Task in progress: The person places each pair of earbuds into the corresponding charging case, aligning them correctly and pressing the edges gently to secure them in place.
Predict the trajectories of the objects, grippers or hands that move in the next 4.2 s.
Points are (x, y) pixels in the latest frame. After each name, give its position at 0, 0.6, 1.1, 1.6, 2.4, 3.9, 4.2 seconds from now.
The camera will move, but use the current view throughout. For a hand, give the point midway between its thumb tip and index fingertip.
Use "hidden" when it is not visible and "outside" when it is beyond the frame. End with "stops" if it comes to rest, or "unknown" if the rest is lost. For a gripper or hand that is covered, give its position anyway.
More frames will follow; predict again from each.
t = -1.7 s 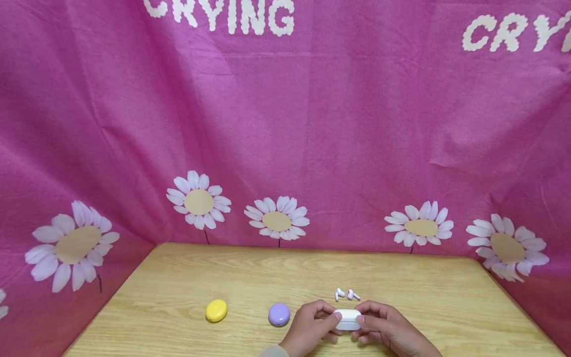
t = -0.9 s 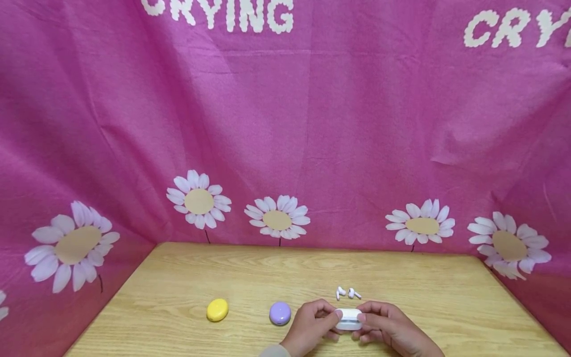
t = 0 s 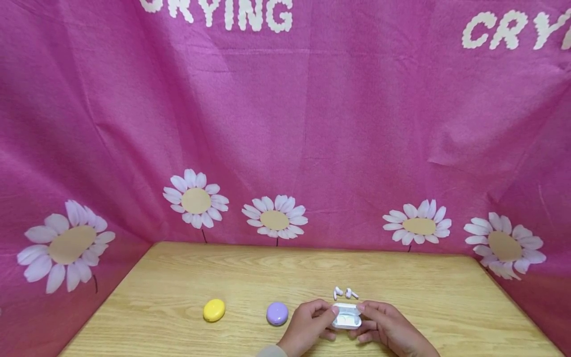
right hand: (356, 304) (355, 302) (354, 302) (357, 300) (365, 282) (355, 291) (356, 293)

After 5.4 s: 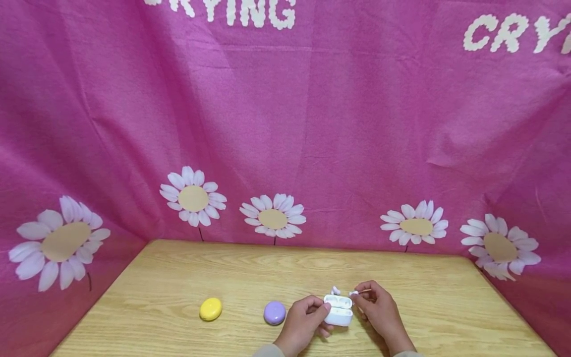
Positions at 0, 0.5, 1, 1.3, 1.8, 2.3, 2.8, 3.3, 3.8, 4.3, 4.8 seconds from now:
white earbud: (354, 293) (356, 291) (358, 290) (357, 287) (357, 287) (354, 289) (347, 299) (346, 302) (345, 305) stops
right hand: (353, 287) (354, 286) (356, 284) (357, 282) (356, 280) (353, 284) (348, 293) (347, 295) stops

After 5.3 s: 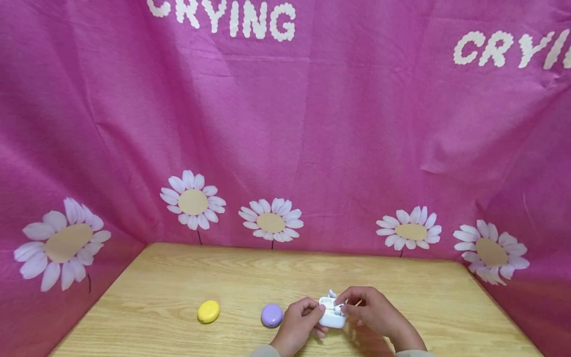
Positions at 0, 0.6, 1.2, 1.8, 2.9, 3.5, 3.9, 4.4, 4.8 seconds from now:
right hand: (340, 300) (342, 301) (342, 302) (344, 302) (349, 287) (337, 287) (332, 289) (335, 298) (342, 290)

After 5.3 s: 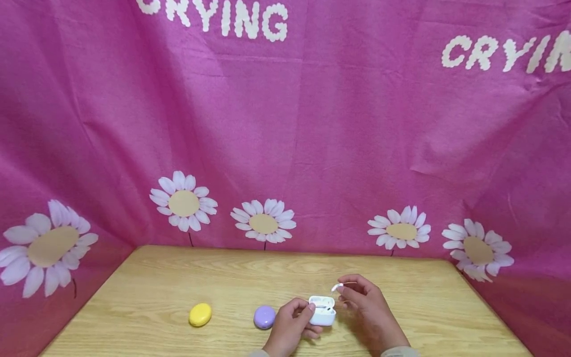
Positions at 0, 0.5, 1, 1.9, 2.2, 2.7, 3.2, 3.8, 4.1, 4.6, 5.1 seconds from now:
white earbud: (337, 287) (330, 296) (324, 301) (320, 305) (319, 306) (319, 307) (318, 307) (319, 304) stops
right hand: (339, 280) (331, 289) (326, 294) (324, 300) (322, 301) (321, 301) (321, 302) (324, 296) (334, 293) (335, 303) (336, 303)

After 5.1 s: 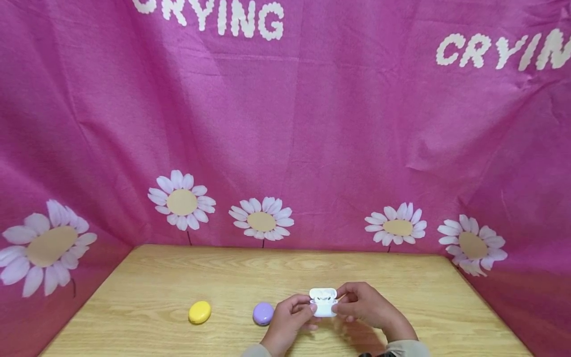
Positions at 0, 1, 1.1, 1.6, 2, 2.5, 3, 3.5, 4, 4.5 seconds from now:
white charging case: (324, 303) (324, 307) (324, 307) (324, 310) (325, 309) (327, 310) (326, 316) stops
left hand: (318, 298) (319, 299) (319, 299) (319, 299) (319, 298) (322, 305) (322, 310) stops
right hand: (334, 299) (336, 302) (336, 302) (335, 304) (336, 304) (337, 303) (336, 308) stops

